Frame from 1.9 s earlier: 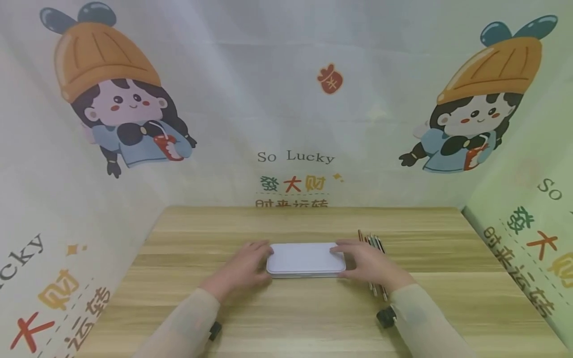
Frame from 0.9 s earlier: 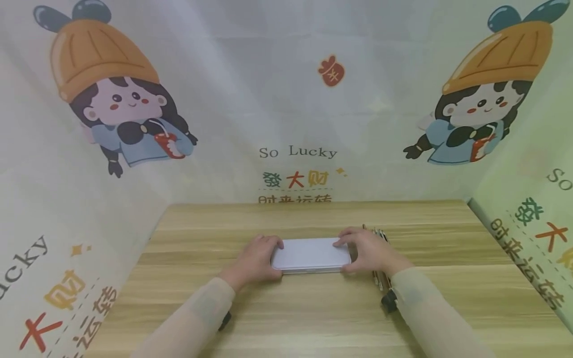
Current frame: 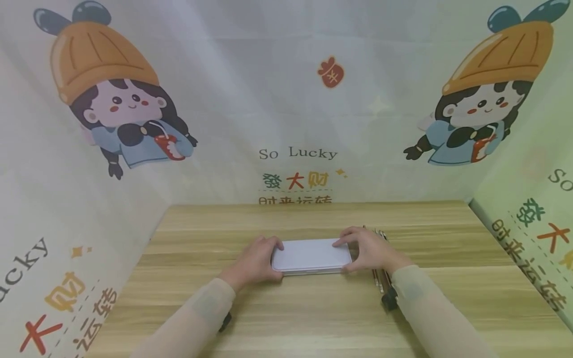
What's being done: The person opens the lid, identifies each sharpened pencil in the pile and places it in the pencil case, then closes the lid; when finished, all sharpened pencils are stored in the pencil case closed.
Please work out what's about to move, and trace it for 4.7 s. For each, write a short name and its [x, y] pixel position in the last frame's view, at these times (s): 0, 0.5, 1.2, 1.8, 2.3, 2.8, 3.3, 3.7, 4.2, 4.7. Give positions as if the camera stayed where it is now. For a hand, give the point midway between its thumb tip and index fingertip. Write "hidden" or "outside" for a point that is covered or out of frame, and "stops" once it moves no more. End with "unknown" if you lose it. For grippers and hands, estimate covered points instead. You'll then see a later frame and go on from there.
white pencil case: [311, 257] [311, 257] [311, 257] [311, 257] [310, 255] [311, 250] [310, 247] stops
right hand: [328, 252] [328, 253] [329, 250] [330, 242] [332, 230] [335, 216] [332, 216] [331, 217] [330, 218] [335, 218]

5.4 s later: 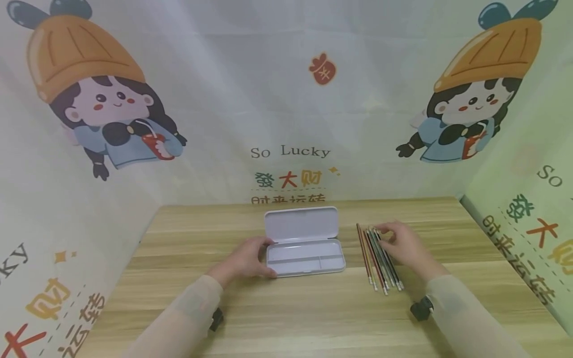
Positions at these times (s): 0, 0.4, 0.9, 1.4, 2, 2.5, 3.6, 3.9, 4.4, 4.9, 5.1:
black pencil: [388, 259] [388, 259] [389, 260] [390, 260] [393, 260] [395, 259] [373, 250] [359, 252] [335, 253] [317, 251] [312, 249]
right hand: [364, 231] [370, 241] [371, 246] [372, 248] [375, 246] [375, 248] [357, 245] [345, 247] [321, 249] [306, 246] [300, 246]

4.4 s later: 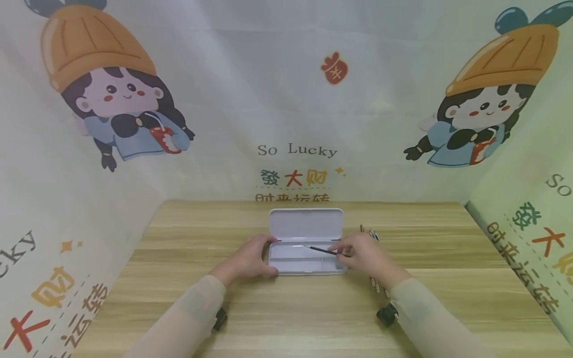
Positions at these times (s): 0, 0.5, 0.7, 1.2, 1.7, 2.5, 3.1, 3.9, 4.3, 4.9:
black pencil: [338, 254] [320, 250] [315, 249] [309, 255] stops
right hand: [324, 248] [309, 245] [303, 245] [300, 248] [303, 246] [335, 245] [360, 248] [372, 250] stops

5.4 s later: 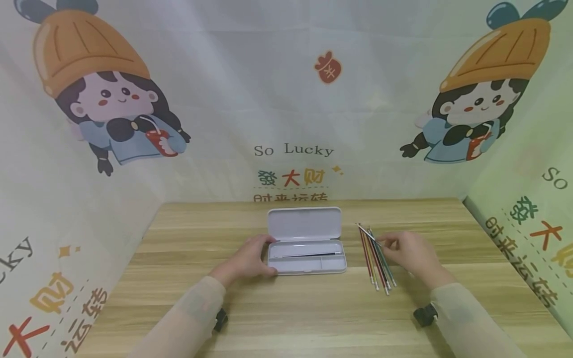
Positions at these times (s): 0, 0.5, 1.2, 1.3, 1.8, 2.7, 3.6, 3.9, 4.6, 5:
silver pencil: [382, 251] [365, 251] [334, 250] [327, 248] [311, 246] [304, 253] stops
right hand: [367, 240] [350, 245] [323, 245] [320, 244] [304, 243] [295, 247] [324, 245] [337, 246] [358, 246] [366, 248]

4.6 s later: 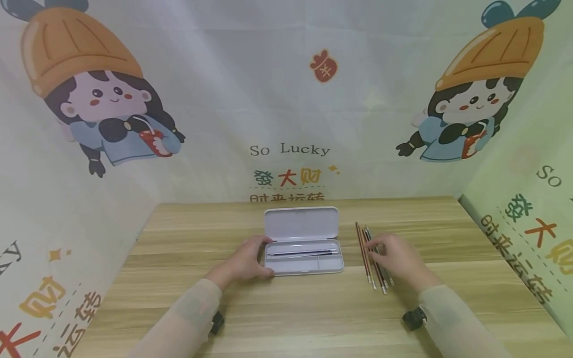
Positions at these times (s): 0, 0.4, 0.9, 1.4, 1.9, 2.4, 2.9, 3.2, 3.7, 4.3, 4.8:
teal pencil: [381, 258] [381, 257] [383, 257] [385, 255] [389, 251] [377, 246] [367, 243] [351, 247] [333, 248] [316, 248] [307, 248]
right hand: [355, 245] [363, 247] [366, 248] [369, 247] [371, 243] [364, 240] [354, 241] [344, 246] [327, 246] [311, 243] [301, 243]

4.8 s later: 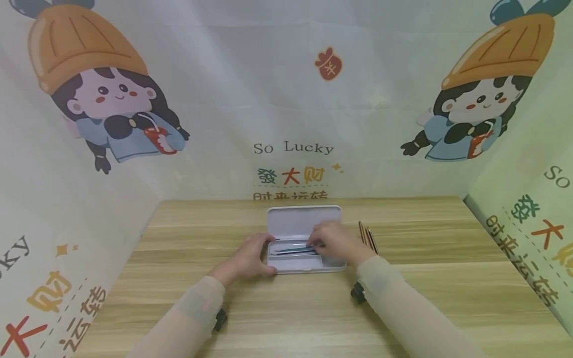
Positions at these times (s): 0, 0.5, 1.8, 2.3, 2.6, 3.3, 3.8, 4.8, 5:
right hand: [303, 242] [302, 242] [340, 242] [354, 243] [360, 244] [365, 246] [365, 247] [368, 244] [367, 242]

